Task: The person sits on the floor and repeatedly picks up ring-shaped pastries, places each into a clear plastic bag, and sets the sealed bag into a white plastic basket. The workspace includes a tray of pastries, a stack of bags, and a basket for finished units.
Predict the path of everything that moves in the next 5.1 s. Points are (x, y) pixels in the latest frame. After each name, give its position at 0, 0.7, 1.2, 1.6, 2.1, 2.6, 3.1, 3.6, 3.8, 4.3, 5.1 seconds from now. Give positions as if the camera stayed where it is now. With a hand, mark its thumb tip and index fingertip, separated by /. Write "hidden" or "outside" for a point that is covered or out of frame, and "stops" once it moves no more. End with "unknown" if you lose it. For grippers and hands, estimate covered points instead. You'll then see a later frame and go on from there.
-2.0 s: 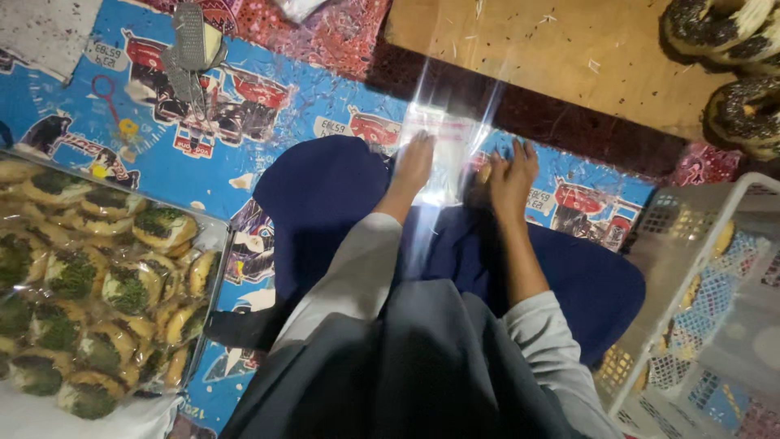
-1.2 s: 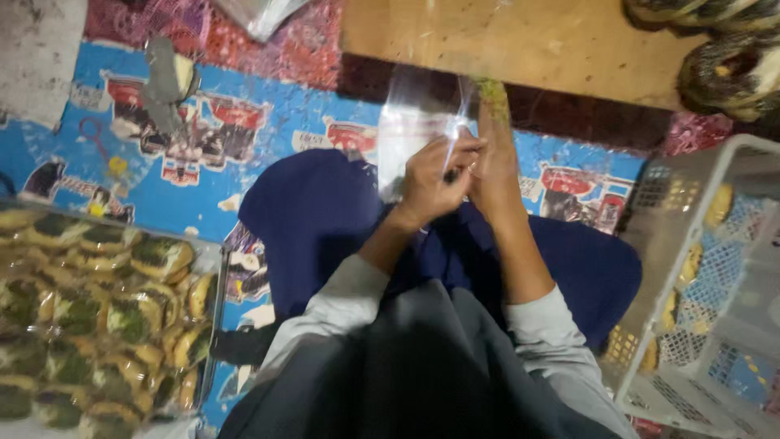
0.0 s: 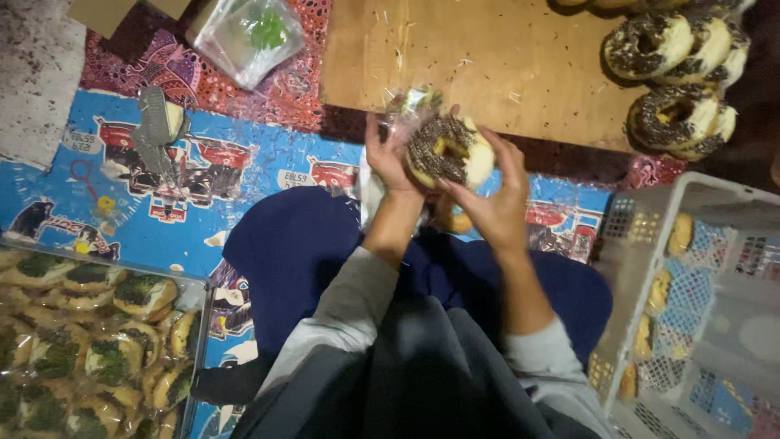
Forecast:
clear plastic bag with green logo: (412, 122) (419, 142) (413, 152) (425, 158) (427, 169) (420, 169) (411, 173) (424, 182) (422, 182) (410, 161) (427, 161)
chocolate sprinkle and cream donut: (448, 154) (463, 199) (482, 239) (489, 217) (488, 216) (479, 224) (517, 119) (516, 119) (516, 119) (514, 121) (425, 167)
left hand: (369, 120)/(403, 98) (376, 130)/(393, 108) (367, 132)/(385, 129) (378, 139)/(393, 129) (396, 145)/(400, 141) (379, 146)/(393, 141) (372, 156)/(391, 151) (371, 163)/(380, 136) (388, 169)/(401, 133) (371, 139)/(404, 135) (445, 198)/(422, 165)
right hand: (444, 189)/(482, 135) (456, 227)/(499, 178) (472, 252)/(512, 203) (474, 235)/(517, 192) (476, 233)/(521, 174) (466, 238)/(500, 186) (501, 124)/(558, 93) (406, 207)/(412, 165) (403, 213)/(400, 175) (489, 138)/(554, 106) (420, 187)/(457, 148)

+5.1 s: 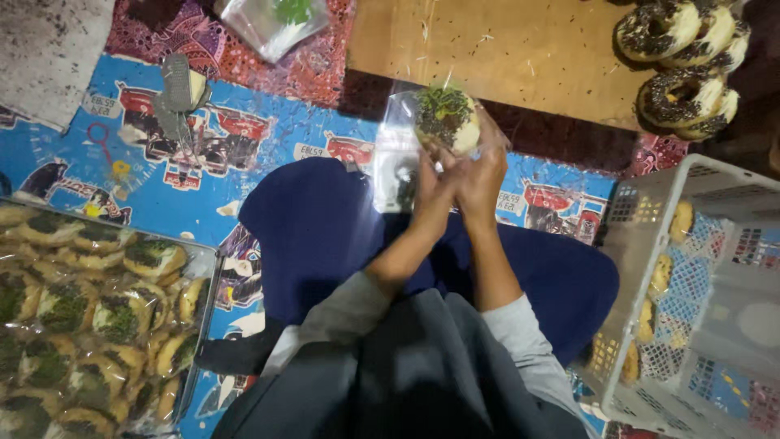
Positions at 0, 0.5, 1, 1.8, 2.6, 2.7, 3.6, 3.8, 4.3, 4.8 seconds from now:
clear plastic bag with green logo: (445, 122) (402, 155) (318, 237) (337, 238) (321, 217) (321, 217) (419, 199) (479, 191) (495, 191) (495, 191)
chocolate sprinkle and cream donut: (446, 119) (401, 154) (317, 245) (336, 240) (321, 219) (322, 219) (419, 199) (479, 190) (495, 190) (495, 190)
clear plastic bag with green logo: (397, 173) (397, 173) (397, 173) (397, 173) (397, 173) (397, 173) (397, 173) (397, 173) (417, 167) (426, 146)
left hand: (460, 160)/(437, 129) (427, 225)/(417, 188) (312, 212)/(316, 201) (293, 211)/(292, 193) (291, 210)/(303, 217) (290, 208)/(299, 214) (398, 210)/(397, 197) (410, 174)/(406, 149) (407, 175)/(409, 169) (426, 152)/(400, 119)
right hand: (436, 148)/(475, 109) (421, 191)/(435, 145) (333, 222)/(334, 212) (374, 228)/(367, 213) (357, 201)/(351, 189) (350, 204)/(350, 195) (441, 188)/(442, 189) (499, 178)/(503, 182) (444, 150)/(459, 142) (440, 155)/(442, 148)

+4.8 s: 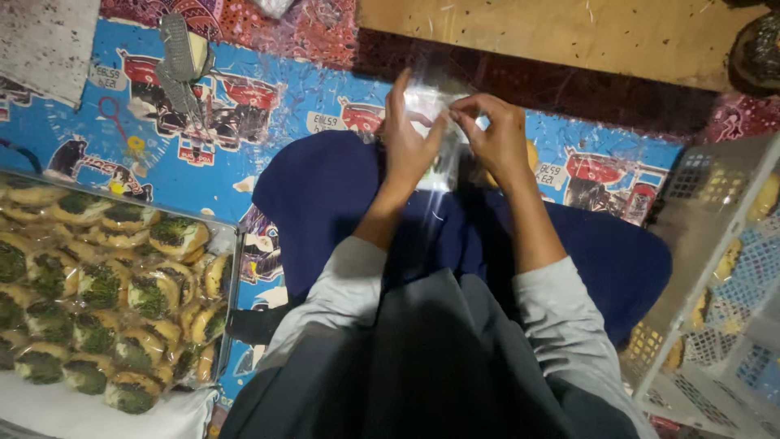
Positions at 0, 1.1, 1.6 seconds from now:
clear plastic bag with green logo: (436, 132) (606, 78) (566, 78)
chocolate sprinkle and cream donut: (757, 59) (757, 59) (682, 132)
left hand: (441, 114)/(408, 76) (543, 59)/(543, 40) (518, 45)/(521, 37)
right hand: (458, 116)/(460, 107) (774, 87)/outside (699, 190)/(776, 109)

